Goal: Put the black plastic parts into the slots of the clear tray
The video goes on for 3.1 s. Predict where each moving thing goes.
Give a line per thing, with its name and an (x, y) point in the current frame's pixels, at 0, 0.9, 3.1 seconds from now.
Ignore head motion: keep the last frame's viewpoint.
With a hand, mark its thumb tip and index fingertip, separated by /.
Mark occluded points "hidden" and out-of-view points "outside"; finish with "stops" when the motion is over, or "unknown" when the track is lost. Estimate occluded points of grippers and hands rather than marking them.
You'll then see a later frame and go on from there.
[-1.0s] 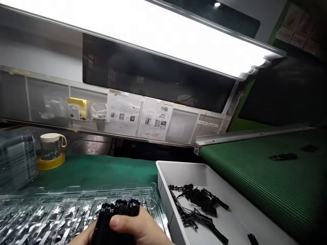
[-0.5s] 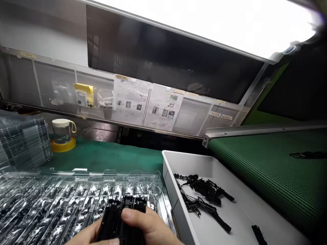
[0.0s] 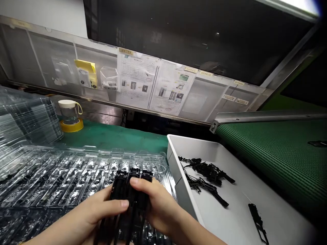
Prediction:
bunch of black plastic parts: (127, 204) (129, 192) (219, 161)
right hand: (131, 183)/(123, 187) (127, 198)/(120, 193) (214, 171)/(209, 166)

